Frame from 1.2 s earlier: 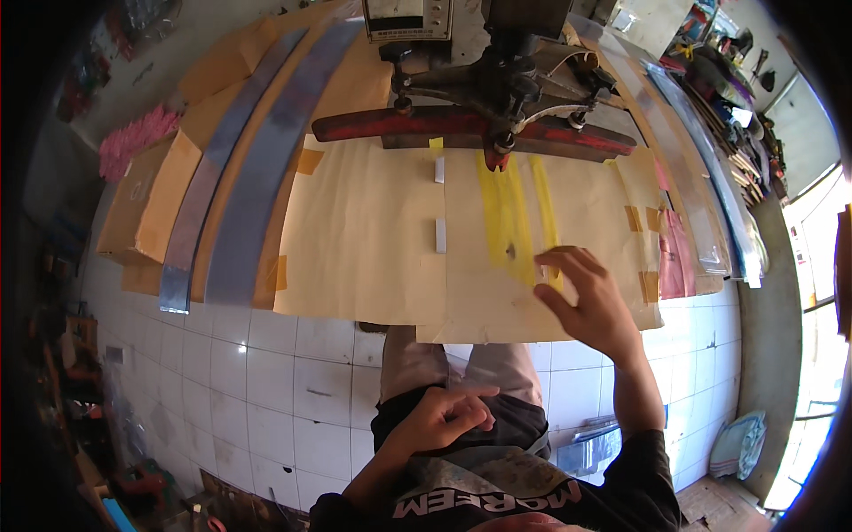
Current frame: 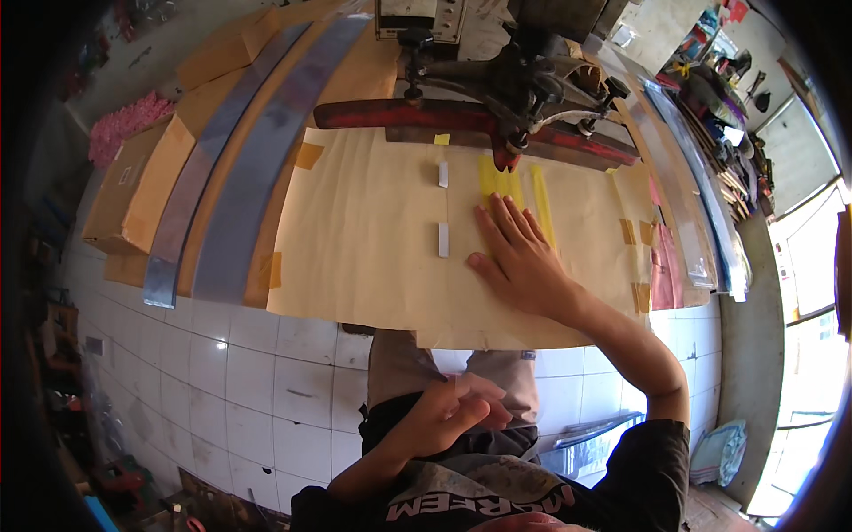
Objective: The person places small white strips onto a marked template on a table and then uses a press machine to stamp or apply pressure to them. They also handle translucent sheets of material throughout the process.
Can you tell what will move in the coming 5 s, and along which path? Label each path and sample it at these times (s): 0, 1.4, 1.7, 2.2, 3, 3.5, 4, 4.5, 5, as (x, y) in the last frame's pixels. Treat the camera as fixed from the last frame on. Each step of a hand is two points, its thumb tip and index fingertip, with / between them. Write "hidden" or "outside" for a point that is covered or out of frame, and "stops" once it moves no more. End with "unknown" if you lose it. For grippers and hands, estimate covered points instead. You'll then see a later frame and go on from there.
left hand: (483, 403)/(498, 394) (471, 404)/(489, 398) (470, 402)/(488, 398) (467, 401)/(485, 398) (462, 402)/(472, 396) (465, 403)/(473, 398) (467, 397)/(476, 393) (472, 389)/(481, 393) (527, 435)/(530, 435)

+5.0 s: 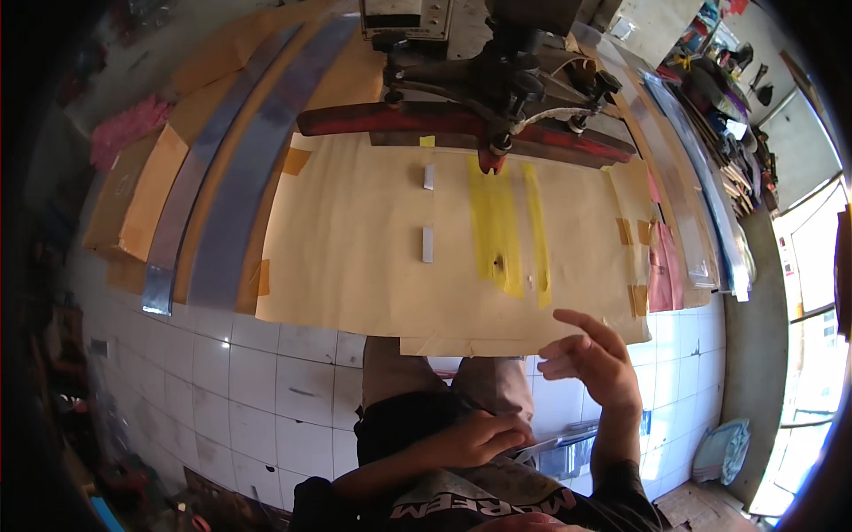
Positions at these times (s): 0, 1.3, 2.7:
translucent plastic sheet: (562, 443) (596, 396) (465, 377)
left hand: (519, 439)/(522, 438) (404, 454)/(400, 446) (456, 418)/(432, 375)
right hand: (581, 332)/(558, 310) (679, 351)/(675, 363) (511, 360)/(510, 342)

